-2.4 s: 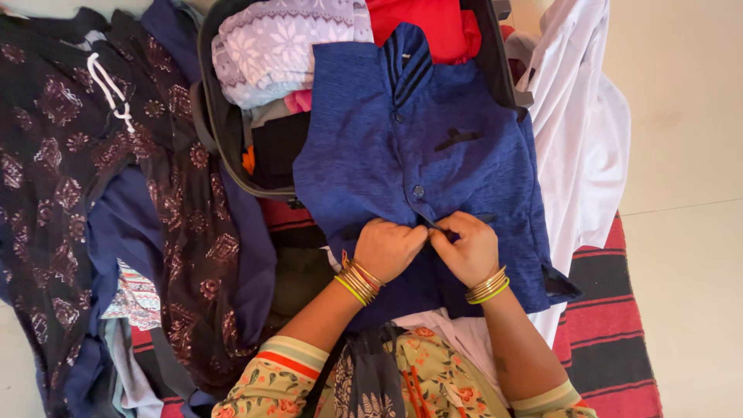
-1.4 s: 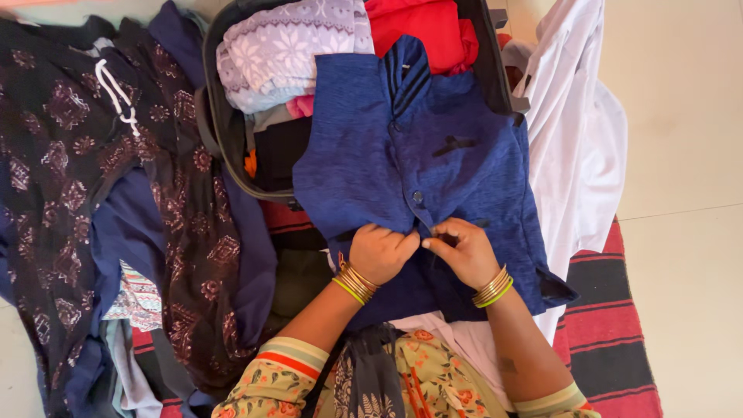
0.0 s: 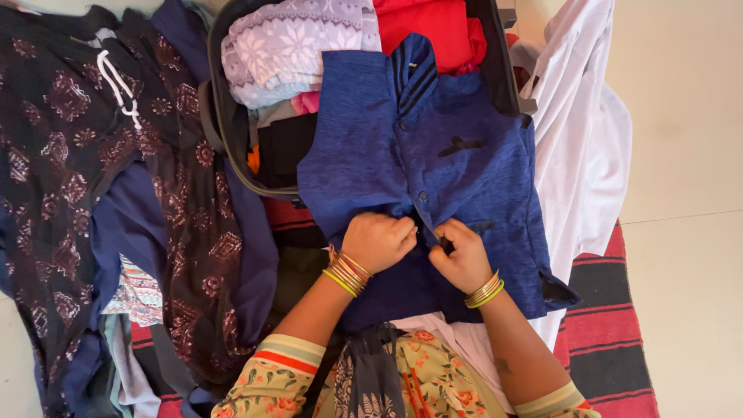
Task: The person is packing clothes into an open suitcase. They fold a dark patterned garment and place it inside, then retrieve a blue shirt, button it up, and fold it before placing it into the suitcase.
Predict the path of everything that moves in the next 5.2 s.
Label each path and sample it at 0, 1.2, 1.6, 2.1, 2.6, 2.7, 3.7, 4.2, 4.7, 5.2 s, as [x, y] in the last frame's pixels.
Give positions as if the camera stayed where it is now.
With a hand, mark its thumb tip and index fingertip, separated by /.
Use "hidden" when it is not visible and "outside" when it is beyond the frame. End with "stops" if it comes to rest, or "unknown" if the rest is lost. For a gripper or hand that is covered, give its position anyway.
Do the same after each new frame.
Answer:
blue sleeveless buttoned vest: [425, 186] [424, 199] [423, 199] [424, 196] [426, 197] [426, 198] [429, 199] [429, 198] [426, 198] [432, 207]
left hand: [416, 232]/[401, 236] [408, 298]/[404, 294] [424, 291]/[421, 282] [426, 250]/[421, 225] [414, 246]/[412, 242] [413, 249]/[411, 245] [429, 246]/[411, 230] [422, 243]/[406, 231] [420, 243]/[400, 216] [364, 242]/[347, 231]
right hand: [438, 247]/[439, 239] [420, 237]/[423, 230] [432, 229]/[439, 225] [441, 230]/[444, 233] [427, 234]/[430, 222] [426, 235]/[428, 223] [427, 229]/[433, 232] [424, 236]/[429, 232] [446, 221]/[451, 212] [509, 265]/[508, 260]

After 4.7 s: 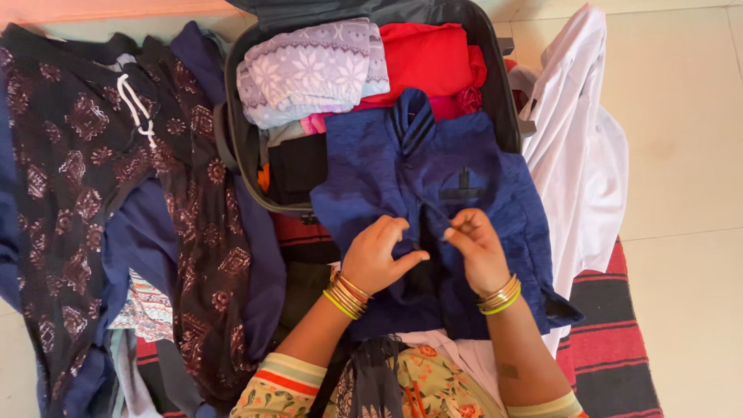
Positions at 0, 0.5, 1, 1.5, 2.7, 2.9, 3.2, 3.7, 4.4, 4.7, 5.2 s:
blue sleeveless buttoned vest: [431, 211] [437, 220] [438, 219] [439, 216] [441, 223] stops
left hand: [424, 255]/[405, 229] [370, 253]/[354, 242] [383, 278]/[377, 263] [385, 270]/[379, 253] [419, 254]/[418, 241] [422, 257]/[420, 241] [419, 264]/[417, 251] [420, 261]/[417, 249] [415, 261]/[415, 256] [424, 267]/[417, 250] [420, 260]/[412, 251]
right hand: [450, 234]/[455, 225] [513, 277]/[511, 273] [418, 236]/[442, 225] [437, 220]/[446, 214] [425, 248]/[434, 239] [432, 243]/[439, 238] [428, 249]/[435, 247] [431, 243]/[440, 247] [425, 251]/[436, 249] [428, 246]/[425, 244] [428, 246]/[430, 255]

